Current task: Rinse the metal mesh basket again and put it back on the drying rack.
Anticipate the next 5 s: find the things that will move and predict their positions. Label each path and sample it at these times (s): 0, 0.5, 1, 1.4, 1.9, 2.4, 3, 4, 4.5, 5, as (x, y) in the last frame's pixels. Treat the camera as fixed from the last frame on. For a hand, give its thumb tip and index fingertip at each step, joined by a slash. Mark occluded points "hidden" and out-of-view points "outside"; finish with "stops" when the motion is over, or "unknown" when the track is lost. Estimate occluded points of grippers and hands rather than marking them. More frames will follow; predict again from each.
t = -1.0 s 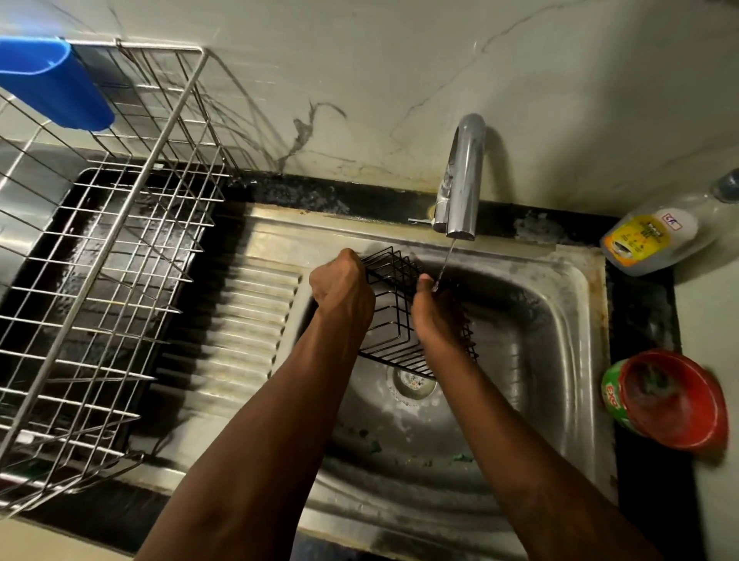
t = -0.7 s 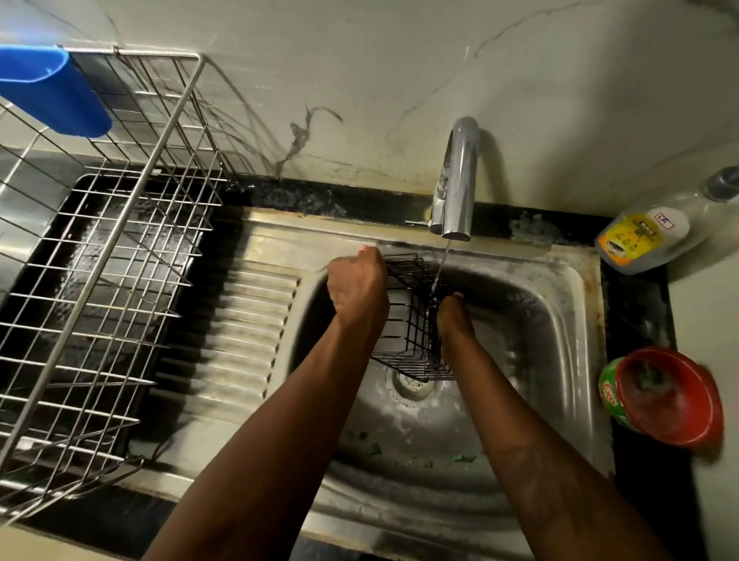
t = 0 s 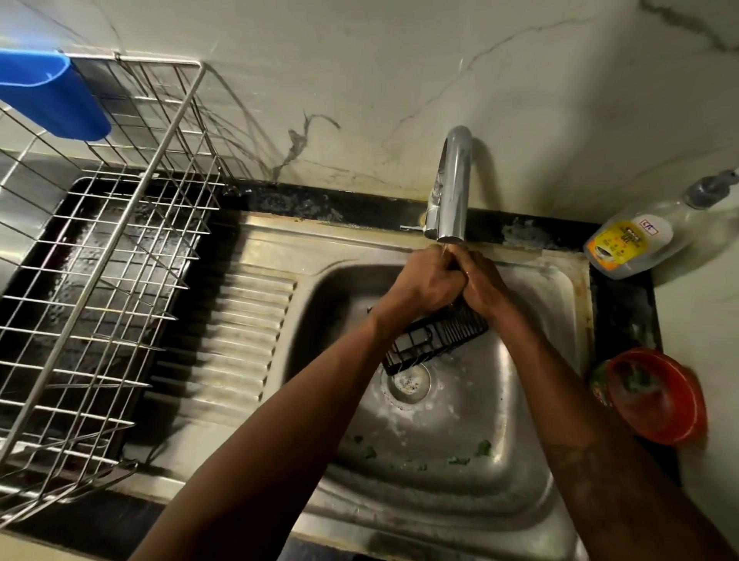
black wire mesh basket: (432, 327) (440, 321) (415, 321) (399, 315) (411, 321) (420, 320) (437, 313) (409, 331) (381, 322) (413, 325)
left hand: (455, 269)/(459, 282) (444, 274)/(430, 292) (409, 244)/(403, 276) (358, 244)/(353, 271) (378, 260)/(377, 290) (407, 230)/(411, 270) (407, 234)/(402, 258) (356, 270)/(371, 275) (319, 279)/(330, 272) (356, 271)/(366, 274)
right hand: (454, 238)/(436, 266) (470, 233)/(460, 274) (434, 252)/(425, 294) (434, 258)/(439, 300) (429, 238)/(438, 285) (434, 248)/(423, 278) (469, 228)/(457, 272) (408, 258)/(420, 277) (417, 276)/(432, 305) (401, 229)/(403, 223)

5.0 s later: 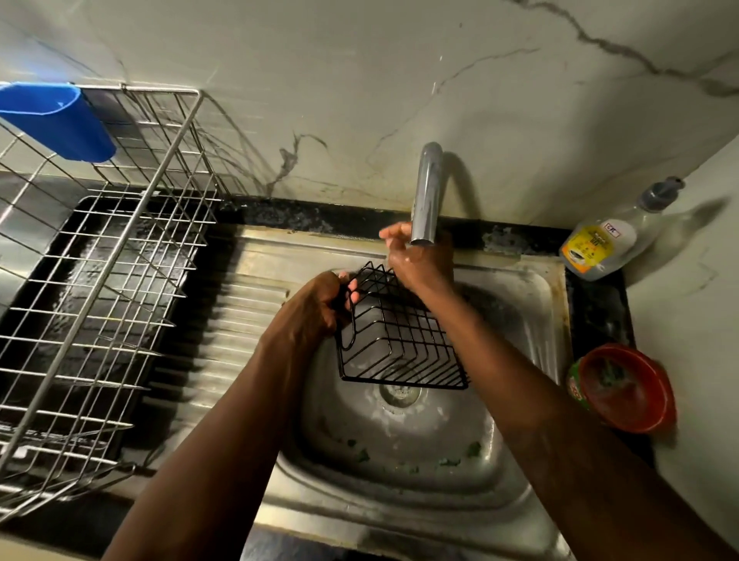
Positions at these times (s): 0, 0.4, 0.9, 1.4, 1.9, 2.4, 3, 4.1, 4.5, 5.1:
black wire mesh basket: (398, 327) (397, 319) (385, 334) (387, 384) (381, 394) (345, 374) (363, 359) (255, 348) outside outside
chrome tap handle: (400, 236) (398, 221) (416, 227) stops
left hand: (344, 278)/(353, 280) (330, 268)/(336, 276) (316, 273)/(321, 285) (309, 302)/(339, 352) (332, 332)/(337, 335) (251, 314)/(265, 278) (296, 291)/(303, 290) (163, 285)/(182, 269) outside outside
right hand: (385, 237)/(387, 232) (405, 230)/(408, 223) (441, 283)/(449, 282) (442, 328)/(446, 346) (451, 357)/(470, 371) (445, 373)/(472, 350) (446, 328)/(466, 340) (360, 330)/(375, 359) outside/(75, 168) (6, 211)/(34, 223)

